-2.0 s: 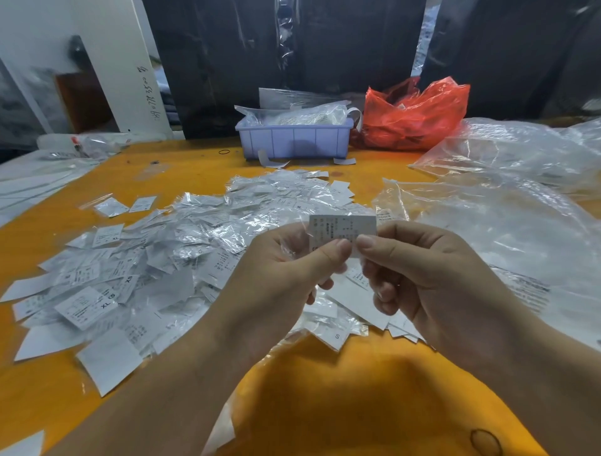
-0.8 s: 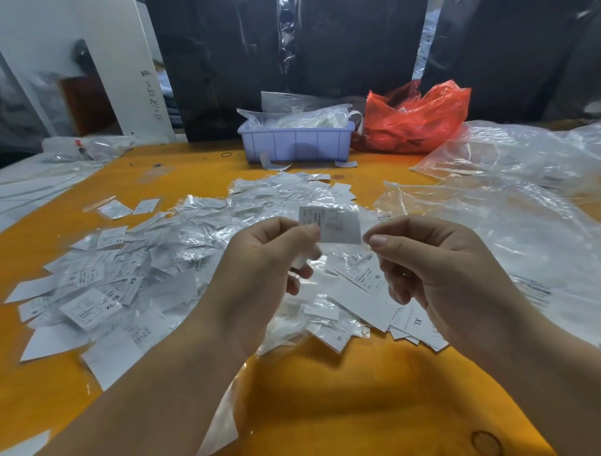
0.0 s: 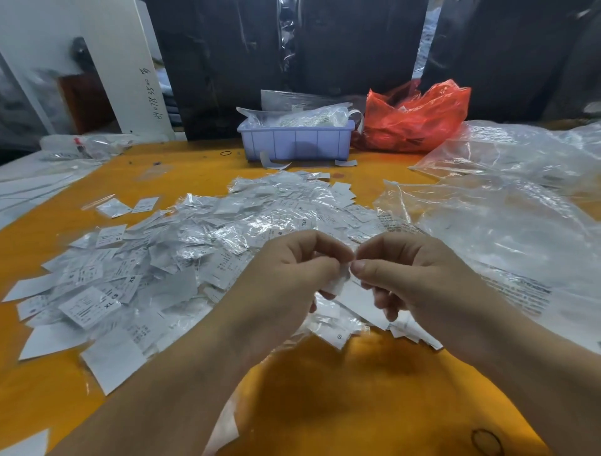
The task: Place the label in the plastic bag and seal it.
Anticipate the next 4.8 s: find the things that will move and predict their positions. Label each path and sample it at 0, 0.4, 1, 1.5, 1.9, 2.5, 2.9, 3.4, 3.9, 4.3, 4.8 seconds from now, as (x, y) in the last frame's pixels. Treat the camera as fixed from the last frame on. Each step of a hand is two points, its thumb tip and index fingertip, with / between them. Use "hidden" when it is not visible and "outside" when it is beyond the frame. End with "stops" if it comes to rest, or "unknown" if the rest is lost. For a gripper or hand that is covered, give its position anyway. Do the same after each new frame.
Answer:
white XS size label: (336, 276) (340, 276) (311, 255) (338, 256) (344, 256) (354, 241) (351, 243) (362, 240) (359, 249) (361, 252) (370, 245)
small clear plastic bag: (344, 273) (350, 267) (369, 231) (359, 253) (350, 255) (347, 245) (344, 246) (300, 203) (354, 272) (355, 306) (326, 229)
left hand: (338, 267)/(359, 264) (363, 272)/(364, 238) (341, 251)/(340, 248) (351, 259)/(350, 255) (364, 265)/(359, 234) (347, 260)/(342, 237) (351, 257)/(357, 252) (319, 225)/(327, 221) (358, 284)/(363, 295) (368, 284)/(365, 303) (338, 244)/(334, 259)
right hand: (349, 270)/(345, 272) (354, 259)/(353, 271) (379, 234)/(379, 250) (362, 251)/(352, 253) (357, 265)/(347, 261) (360, 243)/(366, 256) (374, 246)/(364, 254) (372, 245)/(368, 242) (366, 249)/(373, 259) (354, 260)/(369, 264) (379, 246)/(377, 237)

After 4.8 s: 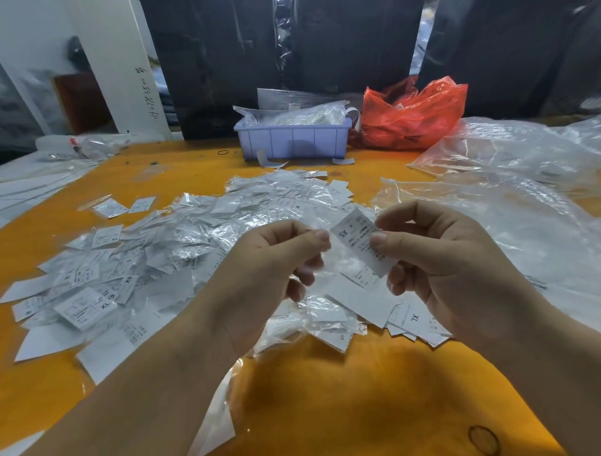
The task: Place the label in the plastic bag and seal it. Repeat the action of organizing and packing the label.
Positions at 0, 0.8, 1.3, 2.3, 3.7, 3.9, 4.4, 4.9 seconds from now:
white XS size label: (365, 243) (373, 225) (390, 215) (363, 259) (320, 271) (319, 276) (290, 264) hidden
small clear plastic bag: (321, 228) (316, 216) (350, 255) (354, 267) (321, 270) (320, 274) (292, 265) hidden
white L size label: (360, 300) (360, 300) (360, 300) (360, 300) (360, 300) (360, 300) (360, 300) (363, 287)
left hand: (333, 242)/(330, 257) (331, 234)/(315, 244) (363, 276)/(359, 278) (364, 263)/(366, 283) (342, 229)/(347, 251) (331, 230)/(348, 249) (300, 226)/(298, 245) (310, 256)/(303, 237)
right hand: (374, 243)/(372, 234) (374, 239)/(364, 244) (400, 227)/(376, 221) (374, 270)/(349, 265) (349, 266)/(336, 253) (346, 277)/(330, 258) (369, 252)/(364, 236) (363, 304)/(372, 292)

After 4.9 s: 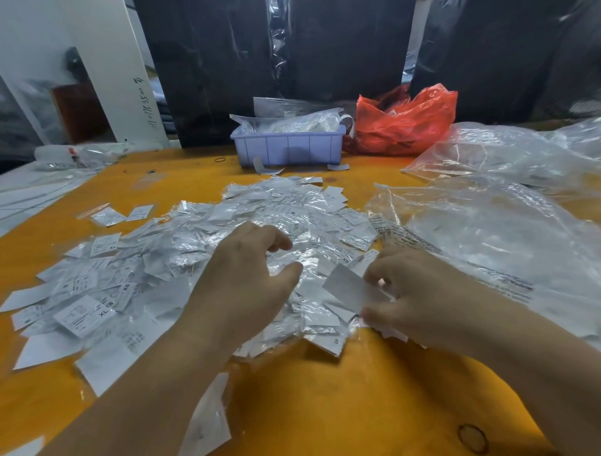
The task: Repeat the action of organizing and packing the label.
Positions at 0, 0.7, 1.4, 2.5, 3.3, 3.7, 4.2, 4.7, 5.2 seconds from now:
white L size label: (355, 291) (335, 262) (340, 275) (334, 280) (318, 277) (322, 275) (322, 269) (350, 278) (325, 238)
small clear plastic bag: hidden hidden hidden hidden (346, 271) (341, 261) (335, 267) (348, 264) (381, 217)
left hand: (303, 261)/(297, 243) (336, 262)/(346, 273) (356, 268)/(357, 280) (357, 272)/(362, 284) (344, 262)/(329, 245) (334, 251)/(337, 264) (331, 242)/(335, 254) (349, 270)/(354, 273) (329, 251)/(316, 219)
right hand: (356, 308)/(365, 295) (369, 260)/(364, 256) (377, 281)/(399, 238) (368, 283)/(397, 249) (373, 245)/(362, 219) (357, 264)/(349, 220) (342, 281)/(346, 289) (338, 259)/(344, 270) (367, 230)/(389, 248)

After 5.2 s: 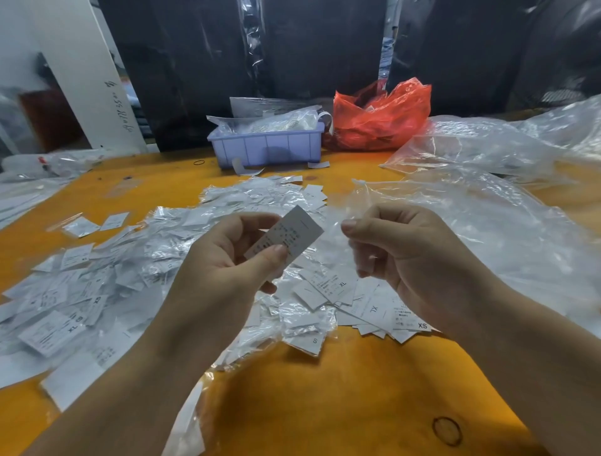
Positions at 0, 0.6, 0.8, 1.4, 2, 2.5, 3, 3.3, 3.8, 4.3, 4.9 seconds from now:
white L size label: (285, 241) (264, 224) (263, 218) (276, 223) (278, 226) (279, 227) (288, 241) (296, 241) (309, 244) (301, 239) (300, 240)
small clear plastic bag: (349, 214) (329, 252) (318, 275) (312, 280) (325, 274) (327, 275) (332, 274) (333, 273) (335, 275) (332, 268) (334, 266)
left hand: (299, 252)/(285, 220) (263, 229)/(269, 225) (268, 235)/(275, 227) (285, 240)/(293, 226) (297, 243)/(296, 222) (289, 244)/(297, 216) (304, 252)/(303, 233) (279, 226)/(285, 235) (287, 241)/(299, 247) (281, 239)/(293, 248) (277, 237)/(290, 245)
right hand: (337, 228)/(358, 246) (316, 264)/(325, 271) (310, 278)/(318, 281) (299, 293)/(312, 293) (306, 274)/(312, 280) (304, 276)/(313, 282) (313, 262)/(312, 269) (310, 261)/(308, 272) (311, 267)/(308, 270) (314, 268)/(309, 246) (313, 271)/(314, 229)

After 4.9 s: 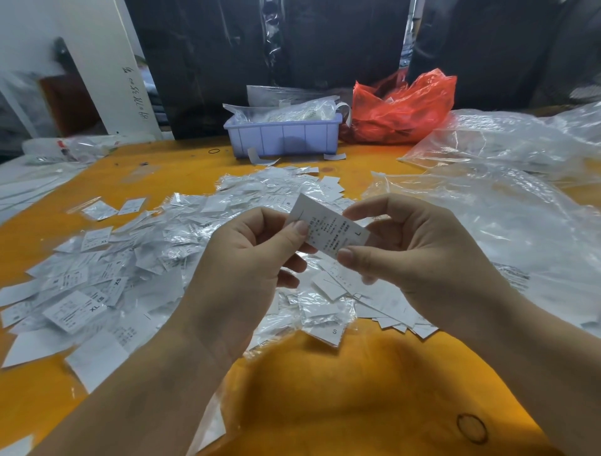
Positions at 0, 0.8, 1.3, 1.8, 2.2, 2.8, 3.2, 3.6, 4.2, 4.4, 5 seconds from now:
white L size label: (327, 228) (304, 225) (315, 233) (318, 237) (320, 247) (336, 262) (345, 267) (358, 273) (339, 253) (334, 257) (277, 265)
small clear plastic bag: (361, 256) (356, 251) (360, 253) (356, 265) (351, 273) (346, 275) (350, 273) (358, 271) (339, 253) (334, 255) (277, 263)
left hand: (303, 224)/(315, 233) (304, 232)/(310, 219) (318, 238)/(325, 226) (320, 239)/(327, 233) (326, 252)/(334, 246) (328, 249)/(338, 271) (326, 252)/(339, 271) (356, 269)/(364, 240) (310, 230)/(330, 248) (315, 231)/(319, 244) (260, 234)/(247, 212)
right hand: (341, 260)/(340, 218) (338, 274)/(334, 222) (342, 260)/(340, 221) (350, 267)/(330, 224) (345, 267)/(329, 228) (338, 273)/(333, 220) (338, 264)/(335, 212) (338, 255)/(343, 208) (349, 252)/(346, 214) (345, 255)/(342, 221) (351, 259)/(348, 243)

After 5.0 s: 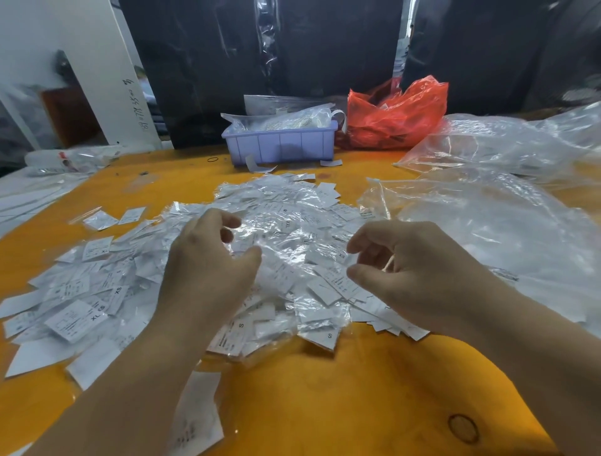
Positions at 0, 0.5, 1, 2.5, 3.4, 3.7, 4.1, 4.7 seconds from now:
white XL size label: hidden hidden hidden (301, 241) (295, 230) (311, 242) (303, 240) (313, 245)
small clear plastic bag: hidden hidden hidden (364, 203) (359, 230) (363, 225) (360, 228) (353, 238)
left hand: (257, 241)/(243, 220) (396, 327)/(395, 280) (358, 309)/(366, 311) (297, 231)/(289, 206) (291, 231)/(310, 228) (296, 258)/(323, 230) (292, 242)/(296, 205) (314, 246)/(313, 253)
right hand: (344, 265)/(342, 249) (393, 251)/(409, 260) (403, 265)/(418, 272) (365, 228)/(353, 222) (367, 232)/(372, 220) (365, 248)/(351, 221) (365, 225)/(360, 227) (351, 248)/(347, 245)

